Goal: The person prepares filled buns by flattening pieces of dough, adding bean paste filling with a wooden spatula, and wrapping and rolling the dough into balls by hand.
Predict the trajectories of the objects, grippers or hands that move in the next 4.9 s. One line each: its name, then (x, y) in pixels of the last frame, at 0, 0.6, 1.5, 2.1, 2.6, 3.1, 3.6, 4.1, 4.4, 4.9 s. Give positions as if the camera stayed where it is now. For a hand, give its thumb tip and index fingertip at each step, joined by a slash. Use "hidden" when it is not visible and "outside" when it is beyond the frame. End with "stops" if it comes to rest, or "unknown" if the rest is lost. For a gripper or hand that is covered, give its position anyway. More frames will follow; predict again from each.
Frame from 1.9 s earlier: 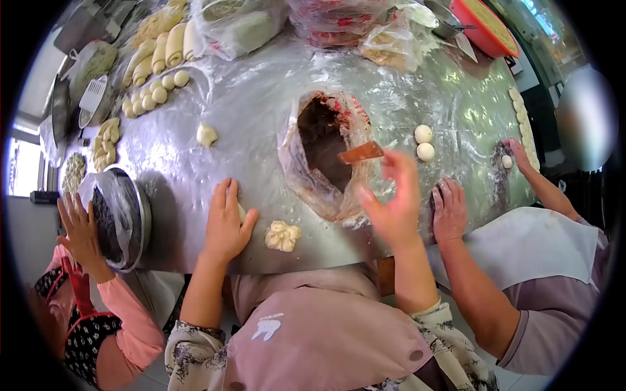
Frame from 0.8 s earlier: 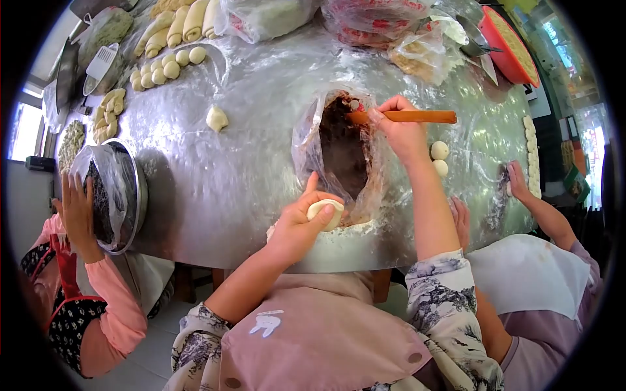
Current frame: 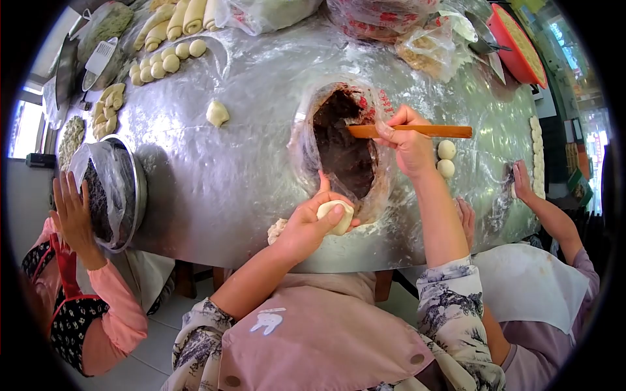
wooden spatula: (410, 131) (409, 144) (409, 146) (407, 150) (338, 258) (394, 261) (405, 153) (394, 165) stops
piece of white dough: (335, 216) (332, 216) (325, 210) (315, 213) (282, 196) (254, 183) (264, 204) (292, 234) (292, 241) (295, 215)
left hand: (341, 205)/(350, 206) (341, 207)/(350, 205) (330, 196)/(341, 193) (319, 197)/(329, 192) (254, 166)/(307, 171) (241, 166)/(261, 157) (245, 169)/(275, 167) (302, 211)/(323, 196) (284, 213)/(310, 190) (291, 206)/(304, 173)
right hand: (379, 121)/(394, 127) (399, 133)/(409, 138) (376, 134)/(387, 138) (396, 138)/(404, 143) (320, 248)/(331, 249) (361, 243)/(378, 245) (372, 158)/(396, 157) (278, 263)/(297, 190) (305, 267)/(294, 198) (318, 192)/(300, 175)

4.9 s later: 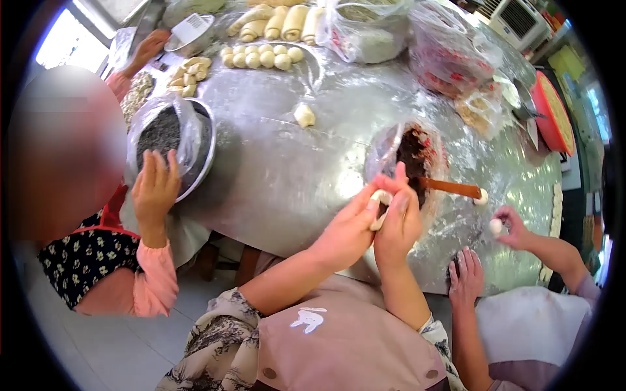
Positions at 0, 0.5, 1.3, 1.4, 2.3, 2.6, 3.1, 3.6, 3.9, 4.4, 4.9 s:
piece of white dough: (379, 209) (374, 222) (345, 217) (330, 217) (333, 220) (414, 224) (485, 224) (476, 211) stops
piece of white dough: (305, 115) (305, 115) (305, 115) (305, 115) (305, 115) (305, 115) (305, 115) (305, 115) (305, 115) (312, 139) hidden
left hand: (376, 202)/(385, 183) (366, 224)/(389, 203) (334, 188)/(353, 202) (303, 173)/(329, 203) (313, 199)/(345, 178) (327, 210)/(352, 187) (311, 163)/(327, 152) (317, 164)/(329, 158) (308, 135)/(293, 116) (318, 147)/(318, 126) (324, 186)/(319, 182)
right hand: (403, 195)/(388, 181) (365, 213)/(363, 195) (393, 221)/(379, 162) (348, 223)/(368, 170) (339, 216)/(328, 202) (353, 213)/(326, 211) (479, 217)/(485, 224) (472, 206)/(488, 212) (432, 244)/(446, 238) (419, 249)/(425, 246) (414, 249)/(421, 245)

